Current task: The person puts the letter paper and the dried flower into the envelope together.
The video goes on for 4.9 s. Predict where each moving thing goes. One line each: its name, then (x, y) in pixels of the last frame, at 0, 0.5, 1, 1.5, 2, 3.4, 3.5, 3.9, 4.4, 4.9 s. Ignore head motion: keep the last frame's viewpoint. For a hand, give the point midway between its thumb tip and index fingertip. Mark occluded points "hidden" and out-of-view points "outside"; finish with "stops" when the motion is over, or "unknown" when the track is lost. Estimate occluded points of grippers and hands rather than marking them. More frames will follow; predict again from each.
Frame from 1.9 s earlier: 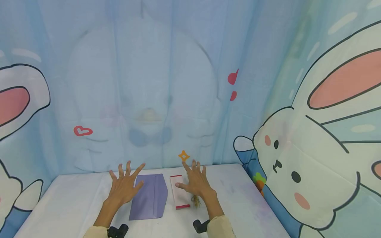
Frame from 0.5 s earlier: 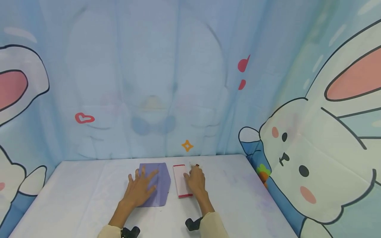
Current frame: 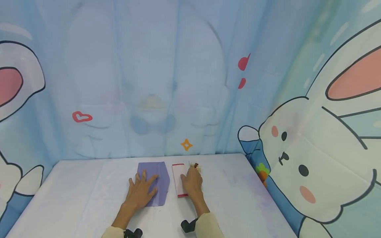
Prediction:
white letter paper with red edges: (180, 180) (180, 181) (180, 181) (181, 179) (177, 177) (165, 181) (164, 181) (162, 181) stops
right hand: (195, 173) (195, 173) (196, 173) (198, 171) (194, 170) (182, 174) (182, 174) (179, 173) (178, 174) (176, 174)

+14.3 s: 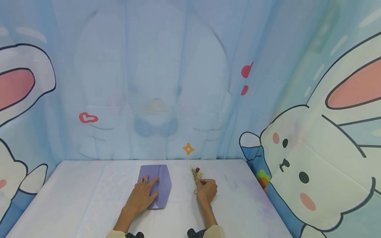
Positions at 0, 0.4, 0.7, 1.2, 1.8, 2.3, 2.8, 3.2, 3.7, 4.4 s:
small dried flower bouquet: (199, 182) (198, 181) (197, 181) (193, 180) (188, 180) (184, 180) (181, 180) (178, 179) (173, 179) (169, 180)
right hand: (209, 178) (209, 177) (208, 177) (203, 176) (198, 176) (195, 175) (191, 175) (188, 175) (183, 174) (180, 176)

